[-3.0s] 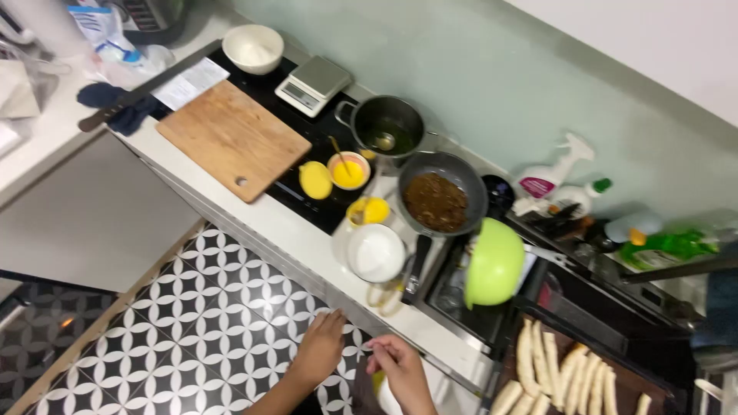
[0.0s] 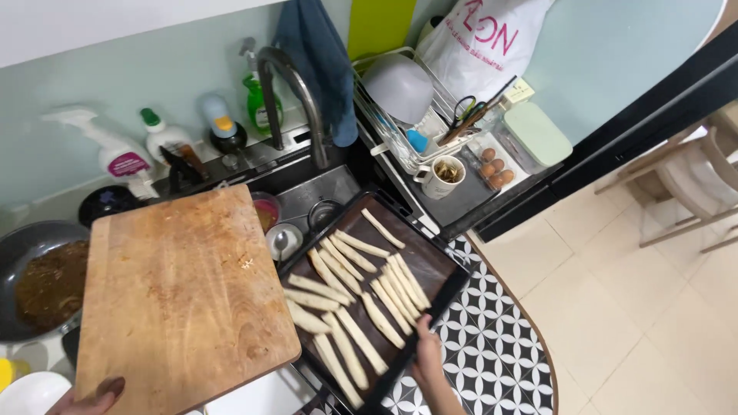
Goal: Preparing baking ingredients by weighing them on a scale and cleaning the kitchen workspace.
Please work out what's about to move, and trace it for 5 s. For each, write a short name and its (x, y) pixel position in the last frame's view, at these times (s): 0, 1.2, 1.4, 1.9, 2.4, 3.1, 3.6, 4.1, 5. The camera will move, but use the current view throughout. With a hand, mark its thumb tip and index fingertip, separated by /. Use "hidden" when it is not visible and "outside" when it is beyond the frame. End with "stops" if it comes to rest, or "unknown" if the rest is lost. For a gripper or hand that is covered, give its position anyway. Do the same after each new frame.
wooden cutting board: (184, 302) (333, 209) (333, 212) (332, 212) (340, 207) stops
black baking tray with bread strips: (363, 296) (560, 248) (549, 220) (550, 175) (556, 187) (564, 104) (473, 60) (456, 65) (455, 63)
left hand: (75, 403)/(89, 380) (320, 243)/(319, 241) (324, 249)/(324, 253) (329, 258)/(321, 263) (447, 188)/(441, 192) (512, 152)/(508, 137) (475, 121)/(468, 106) (457, 110)/(453, 103) (438, 163)/(437, 166)
right hand: (425, 313)/(413, 321) (639, 295)/(616, 283) (633, 243)/(603, 240) (624, 183)/(597, 182) (625, 205)/(603, 203) (657, 70)/(615, 82) (562, 58)/(542, 66) (533, 72)/(522, 69) (532, 121)/(526, 122)

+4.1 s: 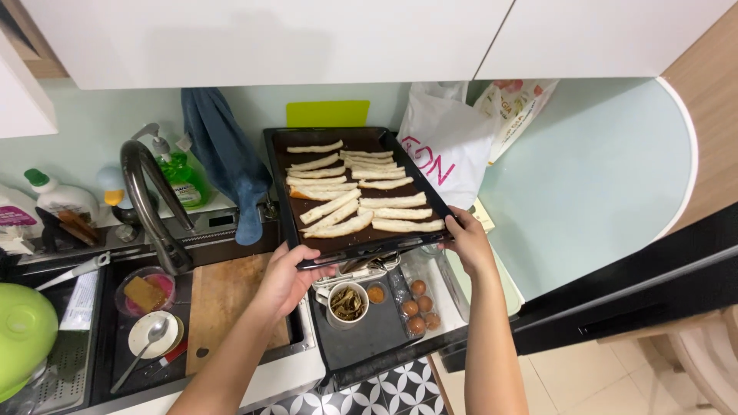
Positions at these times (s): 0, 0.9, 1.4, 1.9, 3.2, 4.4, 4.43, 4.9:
left hand: (313, 249)/(320, 237) (282, 305)/(293, 304) (217, 375)/(220, 379) outside outside outside outside outside
right hand: (448, 216)/(443, 209) (399, 285)/(395, 282) outside outside outside outside outside outside

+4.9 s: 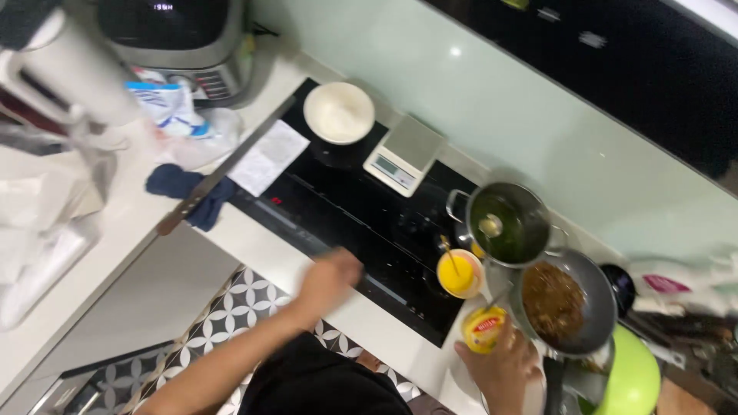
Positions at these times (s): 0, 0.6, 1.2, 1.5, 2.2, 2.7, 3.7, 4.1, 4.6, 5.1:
long serrated knife: (227, 165) (252, 121) (243, 125) stops
dark blue cleaning cloth: (190, 191) (190, 191) (190, 191) (283, 162) (408, 212) (413, 263) (346, 291) (363, 301) (361, 324) (388, 386)
left hand: (348, 269)/(349, 262) (176, 162)/(177, 154) (183, 198)/(177, 180) (278, 147)/(264, 144) (407, 235)/(413, 205) (388, 280)/(418, 277) (370, 300)/(374, 272) (390, 317)/(406, 297) (386, 336)/(386, 309) (401, 413)/(419, 388)
right hand: (457, 348)/(510, 315) (336, 265)/(360, 226) (375, 207)/(396, 182) (386, 182)/(407, 148) (343, 345)/(343, 344) (337, 363)/(336, 367) (357, 341)/(334, 335) (373, 347)/(345, 338) (379, 350)/(362, 343) (403, 369)/(386, 363)

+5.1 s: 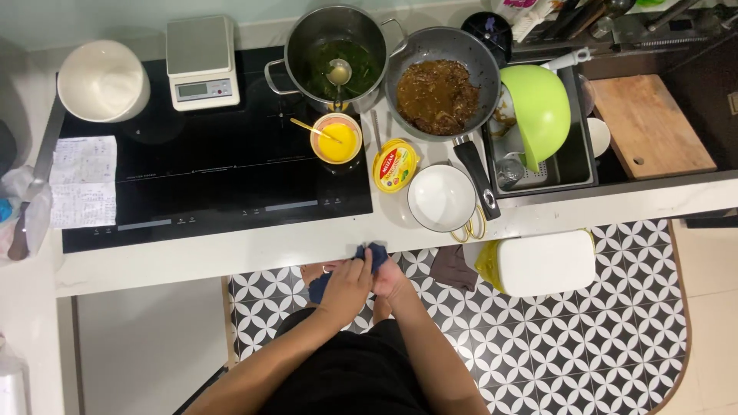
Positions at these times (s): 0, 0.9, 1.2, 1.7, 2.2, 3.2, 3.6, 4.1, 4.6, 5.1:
dark blue cleaning cloth: (352, 269) (391, 275) (204, 244) (177, 254) (375, 222) (628, 179) (651, 166) (729, 108) (561, 205) (562, 207)
left hand: (369, 279)/(367, 250) (378, 276)/(382, 253) (161, 243)/(170, 238) (170, 246)/(142, 247) (386, 238)/(371, 218) (706, 130)/(704, 125) outside/(732, 95) outside (600, 252)/(600, 245) (439, 221)/(428, 226)
right hand: (371, 246)/(353, 253) (394, 247)/(373, 255) (364, 254)/(342, 264) (365, 246)/(340, 257) (418, 246)/(397, 250) outside (732, 109)/(725, 95) outside (581, 223)/(581, 184) outside

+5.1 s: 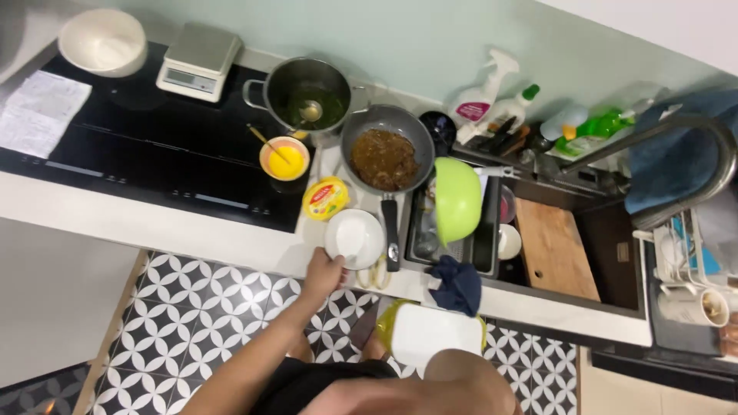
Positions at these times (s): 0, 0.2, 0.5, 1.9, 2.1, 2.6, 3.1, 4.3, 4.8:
small white bowl with dark rim: (354, 239) (331, 254) (262, 278) (52, 194) (35, 177) (21, 135) (59, 127) (122, 102) (123, 101)
digital kitchen scale: (198, 62) (198, 62) (198, 62) (193, 63) (193, 91) (159, 145) (161, 145) (148, 145) (148, 145)
left hand: (341, 258)/(332, 262) (312, 269)/(313, 269) (239, 292)/(247, 285) (29, 210)/(48, 207) (6, 196)/(30, 191) outside/(12, 154) (25, 141)/(34, 145) (66, 225)/(67, 200) (66, 225)/(63, 201)
right hand: (375, 414)/(351, 410) outside (121, 386)/(106, 401) (201, 87)/(212, 92) (199, 126)/(209, 129) (166, 179)/(176, 181) (160, 177)/(176, 176) (152, 96)/(162, 97) (152, 97)/(163, 98)

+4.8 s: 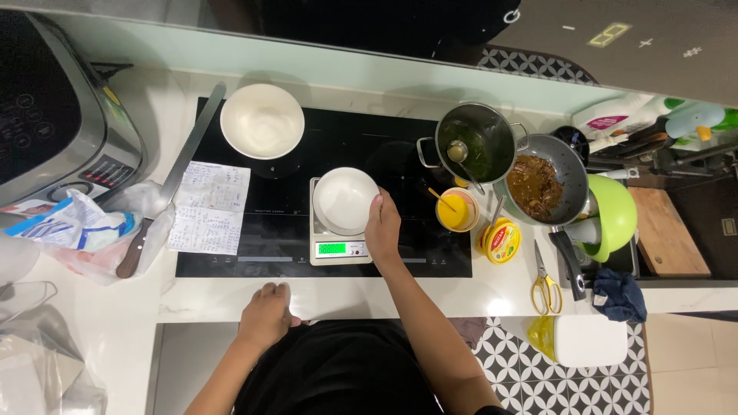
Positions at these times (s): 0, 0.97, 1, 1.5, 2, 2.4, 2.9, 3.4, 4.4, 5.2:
yellow margarine tub lid: (502, 241) (502, 241) (502, 241) (502, 241) (502, 233) (519, 280) stops
yellow margarine tub: (497, 242) (497, 242) (497, 242) (497, 242) (497, 242) (497, 242) (500, 238) (496, 240) (428, 251) (403, 252)
metal spoon: (497, 213) (497, 213) (497, 213) (497, 213) (497, 213) (497, 213) (497, 213) (482, 236) (409, 257) (397, 275)
left hand: (298, 323)/(283, 299) (358, 298)/(355, 255) (359, 297)/(359, 253) (362, 292)/(363, 252) (331, 305)/(335, 284) (319, 286)/(318, 281) (331, 295)/(332, 292) (351, 300)/(351, 291) (380, 300)/(374, 240) (379, 335)/(384, 309)
right hand: (380, 194)/(370, 186) (398, 209)/(399, 202) (403, 214)/(401, 209) (445, 267)/(454, 267) (483, 236)/(520, 236) (546, 289)/(520, 275) (483, 245)/(535, 247) (474, 247)/(514, 226) (409, 266)/(450, 224) (370, 267)/(429, 232)

